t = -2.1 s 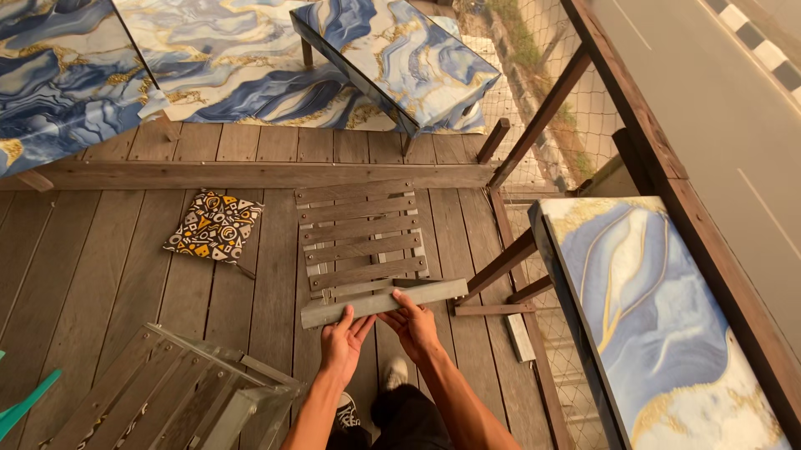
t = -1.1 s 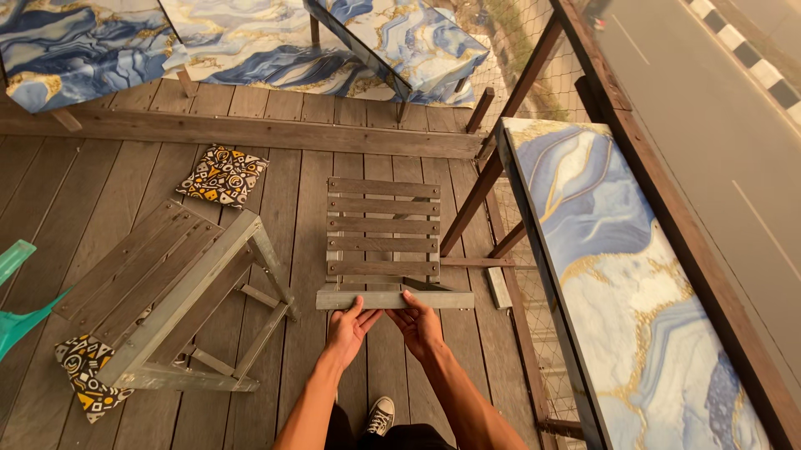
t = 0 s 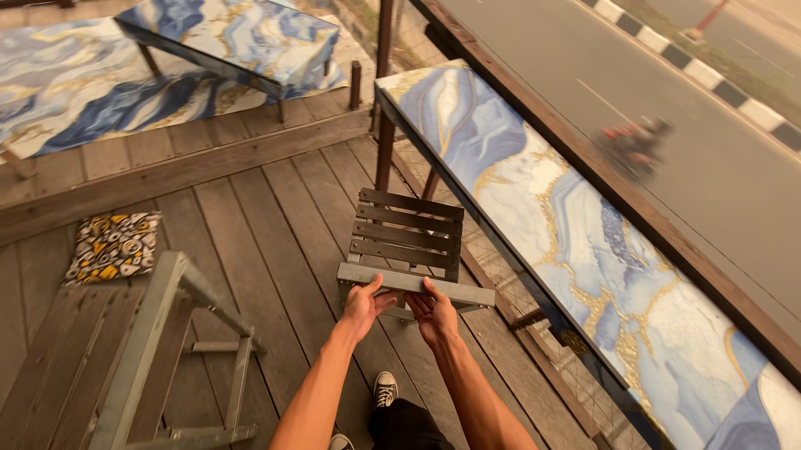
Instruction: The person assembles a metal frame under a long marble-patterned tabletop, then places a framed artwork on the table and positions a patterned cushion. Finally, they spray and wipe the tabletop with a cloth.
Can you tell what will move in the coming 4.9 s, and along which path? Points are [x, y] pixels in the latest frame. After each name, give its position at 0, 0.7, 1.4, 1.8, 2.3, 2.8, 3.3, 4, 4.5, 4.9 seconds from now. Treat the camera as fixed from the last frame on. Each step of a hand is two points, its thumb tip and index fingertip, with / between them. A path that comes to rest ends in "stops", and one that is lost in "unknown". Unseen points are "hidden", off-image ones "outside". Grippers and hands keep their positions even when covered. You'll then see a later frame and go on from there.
metal-framed chair with wooden slat seat: [408, 254] [431, 244] [438, 264] [446, 268] [450, 261] [445, 262] [452, 258] [440, 263] [455, 272] [450, 270]
left hand: [379, 274]/[390, 278] [407, 223]/[416, 234] [424, 212]/[431, 228] [439, 209]/[444, 227] [455, 192]/[452, 208] [456, 193]/[448, 212] [452, 196]/[442, 213] [438, 202]/[430, 217] [444, 221]/[435, 237] [448, 214]/[441, 230]
right hand: [428, 278]/[417, 282] [448, 241]/[441, 243] [456, 247]/[451, 247] [470, 243]/[463, 246] [480, 233]/[475, 235] [477, 234]/[474, 236] [472, 231]/[469, 236] [460, 242]/[457, 244] [475, 255]/[470, 256] [469, 250]/[463, 250]

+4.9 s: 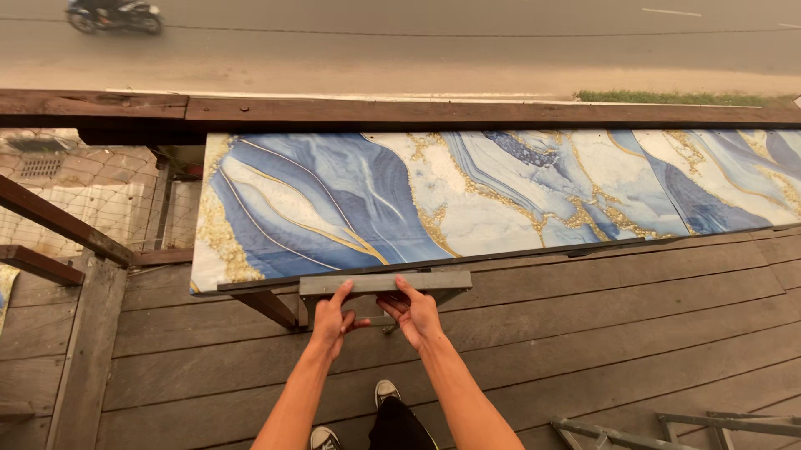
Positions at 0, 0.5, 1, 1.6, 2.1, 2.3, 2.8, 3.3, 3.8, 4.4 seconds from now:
metal-framed chair with wooden slat seat: [383, 294] [358, 285] [352, 296] [356, 303] stops
left hand: [348, 280]/[358, 294] [320, 281]/[329, 290] [310, 287]/[329, 306] [385, 325]/[389, 327] [527, 359]/[526, 371] [579, 413]/[574, 427] outside outside outside outside
right hand: [401, 278]/[390, 281] [376, 272]/[366, 274] [372, 283]/[362, 289] [424, 331]/[414, 322] [570, 392]/[563, 378] outside outside outside outside outside

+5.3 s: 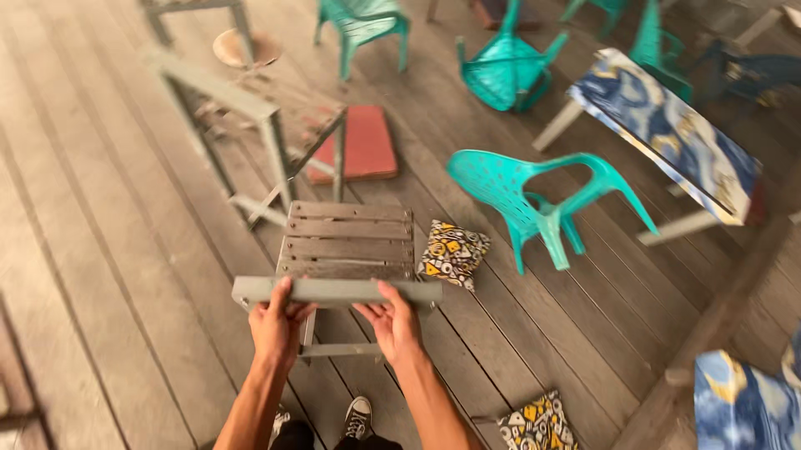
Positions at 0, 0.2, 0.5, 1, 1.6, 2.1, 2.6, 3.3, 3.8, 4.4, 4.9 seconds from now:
metal-framed chair with wooden slat seat: [343, 269] [286, 262] [184, 278] [45, 363] outside outside [34, 440] [42, 443] [47, 415] [30, 287] [21, 263]
left hand: [283, 285]/[293, 285] [209, 288]/[220, 288] [78, 325]/[98, 324] outside outside outside outside outside outside outside outside
right hand: [385, 290]/[379, 286] [320, 262]/[316, 261] [200, 254]/[193, 255] [14, 308]/[11, 320] outside outside outside outside outside outside outside

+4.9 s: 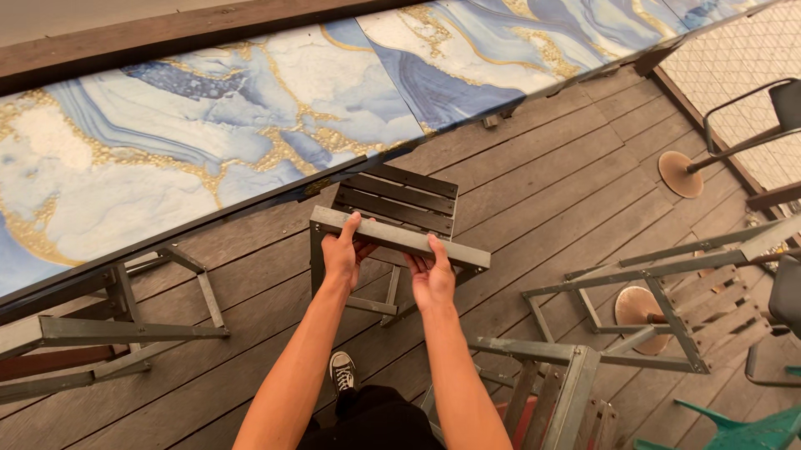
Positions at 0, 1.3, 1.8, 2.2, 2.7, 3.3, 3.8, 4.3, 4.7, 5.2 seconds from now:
metal-framed chair with wooden slat seat: [396, 231] [412, 195] [396, 172] [379, 185] [380, 182] [392, 211] stops
metal-framed chair with wooden slat seat: [544, 397] [544, 397] [544, 397] [544, 397] [544, 397] [544, 397] [544, 397] [544, 397] outside outside
left hand: [355, 216]/[358, 219] [385, 161]/[390, 167] [370, 147]/[370, 149] [356, 171]/[359, 171] [355, 166]/[360, 173] [425, 182]/[422, 189] [526, 251]/[530, 255] [526, 418]/[525, 425] outside [576, 414]/[572, 418]
right hand: [430, 241]/[426, 237] [450, 156]/[441, 160] [430, 118]/[426, 122] [413, 151]/[402, 159] [411, 145]/[399, 153] [462, 176]/[459, 175] [563, 274]/[563, 271] outside outside outside

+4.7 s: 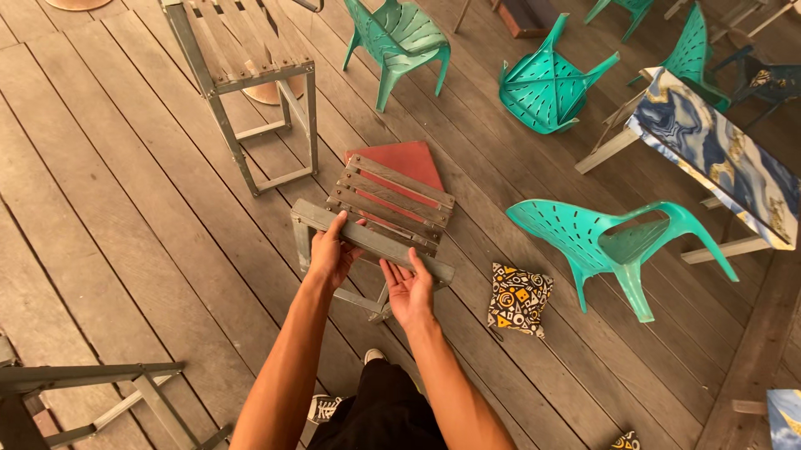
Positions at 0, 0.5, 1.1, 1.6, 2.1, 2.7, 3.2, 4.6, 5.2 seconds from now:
metal-framed chair with wooden slat seat: [379, 231] [338, 208] [171, 198] outside outside outside outside outside outside
left hand: [342, 211]/[350, 213] [290, 209]/[299, 208] [84, 178]/[96, 183] outside outside outside outside outside outside
right hand: [414, 250]/[400, 247] [370, 215]/[363, 211] [184, 135]/[179, 145] outside outside outside outside outside outside

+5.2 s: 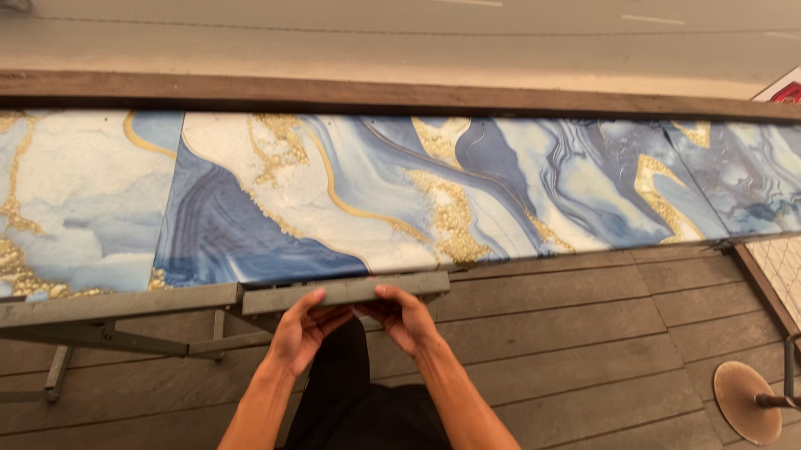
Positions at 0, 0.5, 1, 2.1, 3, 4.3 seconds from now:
metal-framed chair with wooden slat seat: [347, 300] [358, 291] [364, 289] hidden hidden hidden
left hand: [319, 291]/[340, 292] [334, 272]/[351, 278] [339, 292]/[356, 294] outside outside unknown
right hand: [382, 285]/[367, 284] [393, 267]/[380, 272] [398, 287]/[386, 285] outside outside unknown

